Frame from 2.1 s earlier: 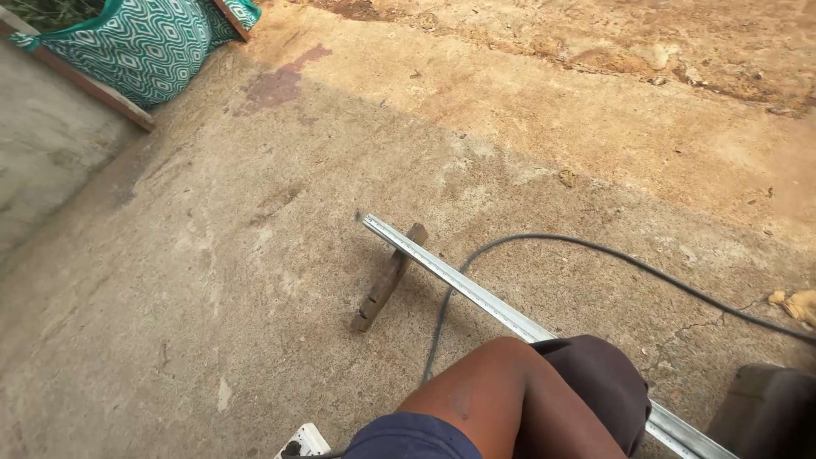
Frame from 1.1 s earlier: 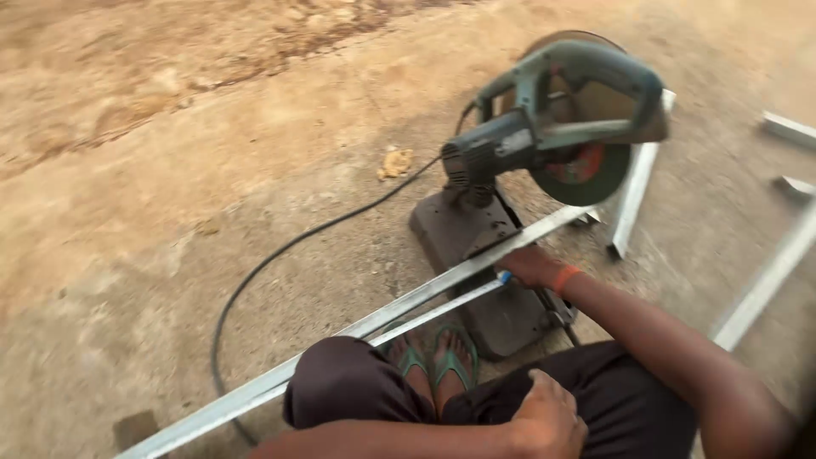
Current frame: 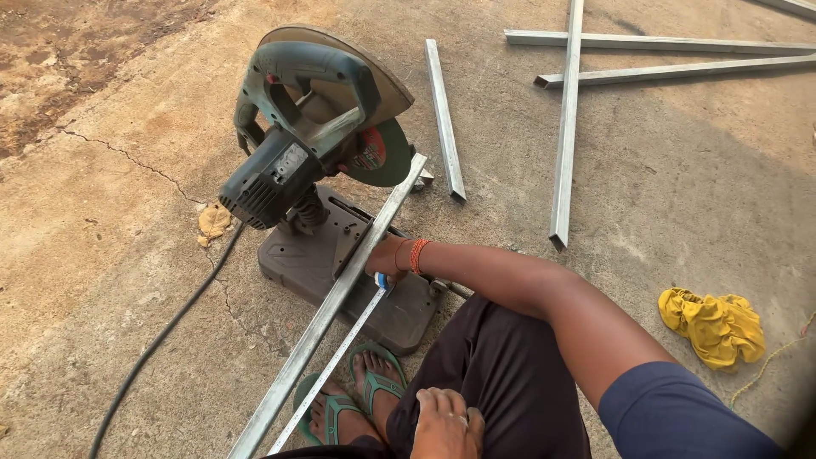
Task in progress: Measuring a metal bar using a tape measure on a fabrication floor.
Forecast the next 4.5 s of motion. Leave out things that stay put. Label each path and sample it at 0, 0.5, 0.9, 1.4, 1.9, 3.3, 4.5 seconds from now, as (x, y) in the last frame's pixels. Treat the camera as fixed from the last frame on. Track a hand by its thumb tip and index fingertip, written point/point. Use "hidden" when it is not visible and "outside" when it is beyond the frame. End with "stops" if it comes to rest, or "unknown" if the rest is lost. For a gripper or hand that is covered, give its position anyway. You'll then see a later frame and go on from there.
right hand: (393, 280)/(382, 274) (391, 283)/(375, 277) (391, 286)/(375, 279) (392, 287)/(375, 279) (390, 287)/(374, 279) (391, 285)/(375, 277) (376, 266)/(365, 262)

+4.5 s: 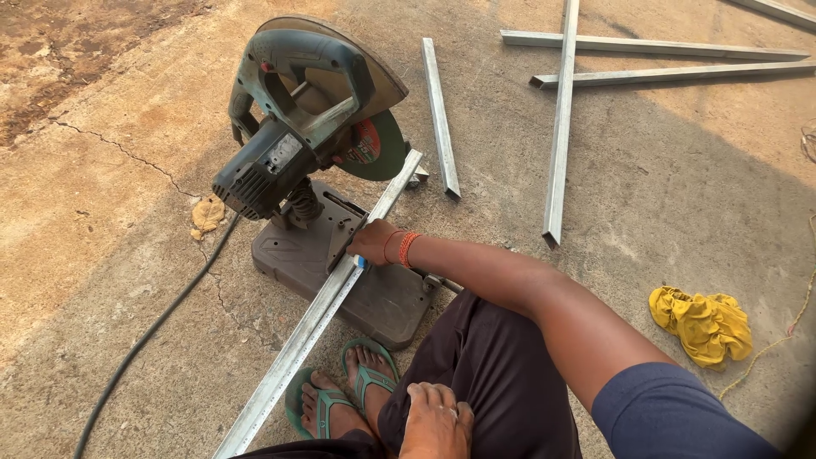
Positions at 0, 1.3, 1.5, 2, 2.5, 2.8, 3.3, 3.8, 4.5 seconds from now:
blue and white tape measure: (361, 260) (398, 233) (406, 236) (408, 236) (404, 232) (400, 237) stops
right hand: (367, 256)/(356, 252) (402, 219)/(399, 218) (411, 225)/(407, 223) (418, 230)/(408, 226) (414, 227)/(398, 221) (409, 228)/(394, 224) (410, 233)/(396, 228) (418, 245)/(401, 235) (413, 245)/(402, 236)

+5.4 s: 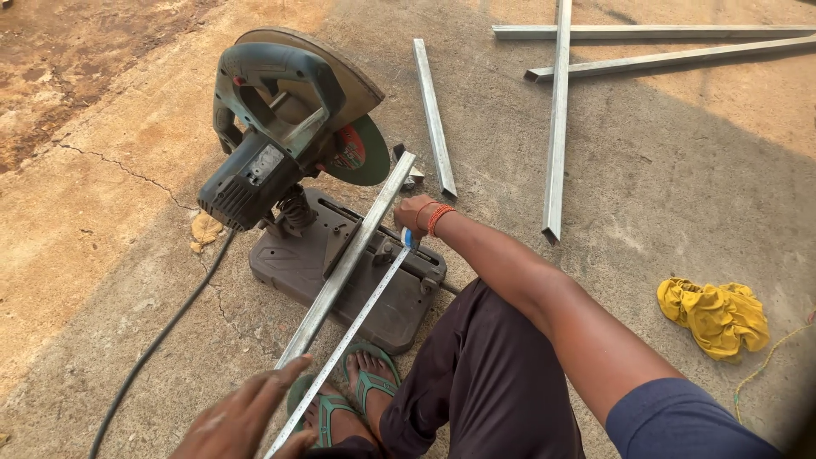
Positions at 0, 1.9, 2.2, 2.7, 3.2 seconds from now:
blue and white tape measure: (408, 237) (353, 302) (347, 307) (345, 307) (346, 289)
left hand: (308, 423)/(299, 349) outside outside outside outside

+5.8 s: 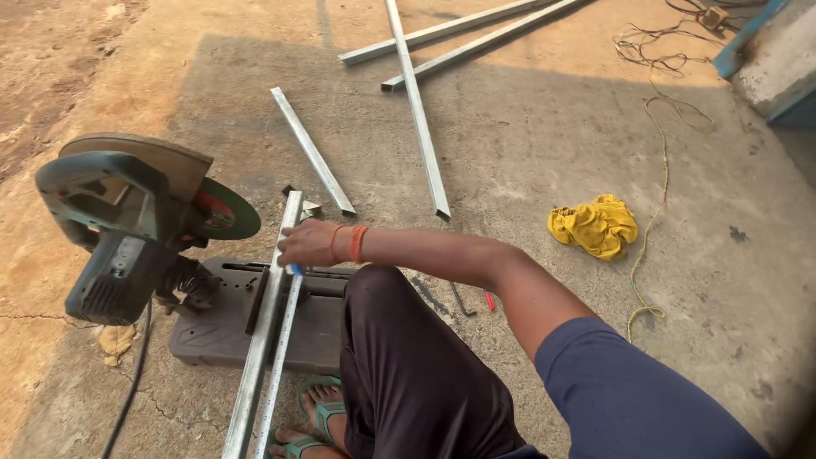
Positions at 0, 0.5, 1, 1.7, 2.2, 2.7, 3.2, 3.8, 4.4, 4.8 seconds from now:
blue and white tape measure: (294, 268) (264, 345) (252, 352) (273, 354) (270, 357) (267, 361) (265, 364) (287, 424) outside hidden
right hand: (301, 265)/(290, 265) (268, 333)/(260, 331) (270, 357)/(250, 345) (286, 364)/(256, 348) unknown

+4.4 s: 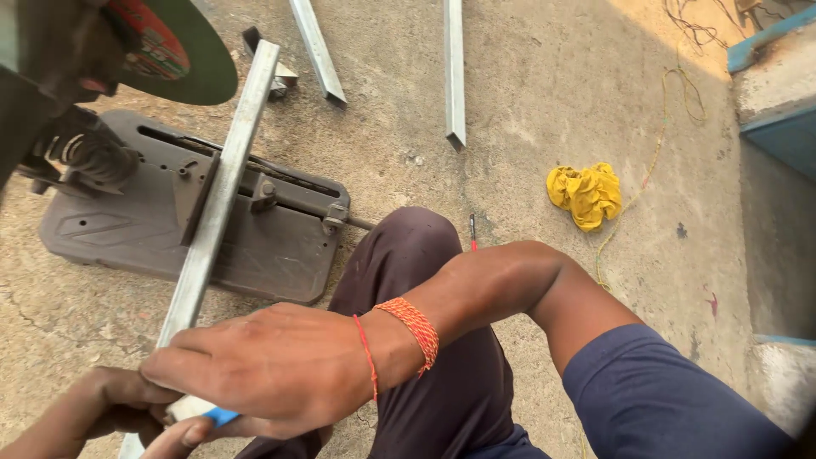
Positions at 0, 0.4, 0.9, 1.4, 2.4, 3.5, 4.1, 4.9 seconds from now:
left hand: (187, 421)/(149, 400) (229, 430)/(179, 391) outside/(215, 399) outside/(185, 391) (190, 434)/(167, 377) (225, 407)/(221, 367) (219, 425)/(235, 367) (224, 429)/(231, 362)
right hand: (208, 437)/(161, 383) (227, 393)/(192, 358) (289, 374)/(270, 353) (294, 348)/(280, 337) (302, 338)/(277, 334) (279, 429)/(249, 419) (280, 413)/(235, 420) (272, 409)/(205, 432)

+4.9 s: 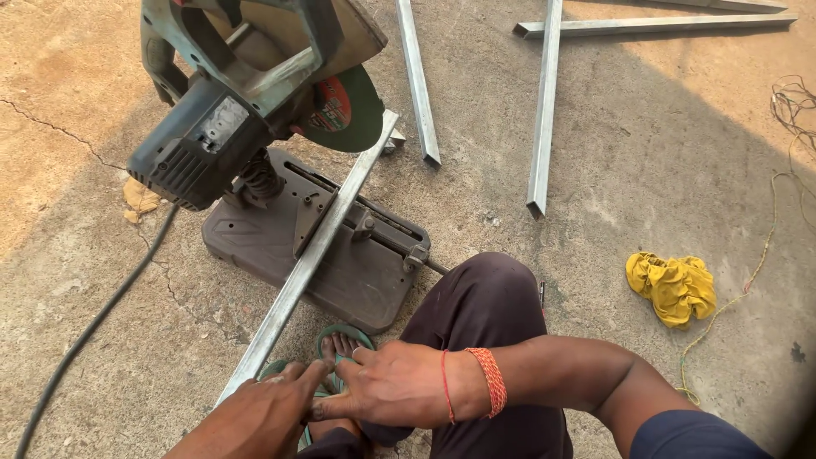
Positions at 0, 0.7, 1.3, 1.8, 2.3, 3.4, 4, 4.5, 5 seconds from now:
left hand: (307, 416)/(320, 359) (304, 412)/(320, 355) (293, 401)/(319, 353) (297, 400)/(322, 357) (294, 398)/(319, 352) stops
right hand: (360, 408)/(306, 411) (360, 401)/(298, 406) (359, 401)/(305, 406) (358, 399)/(302, 404) (358, 395)/(300, 403) (353, 401)/(295, 406) (356, 399)/(290, 406) (357, 401)/(305, 400) (359, 401)/(307, 397)

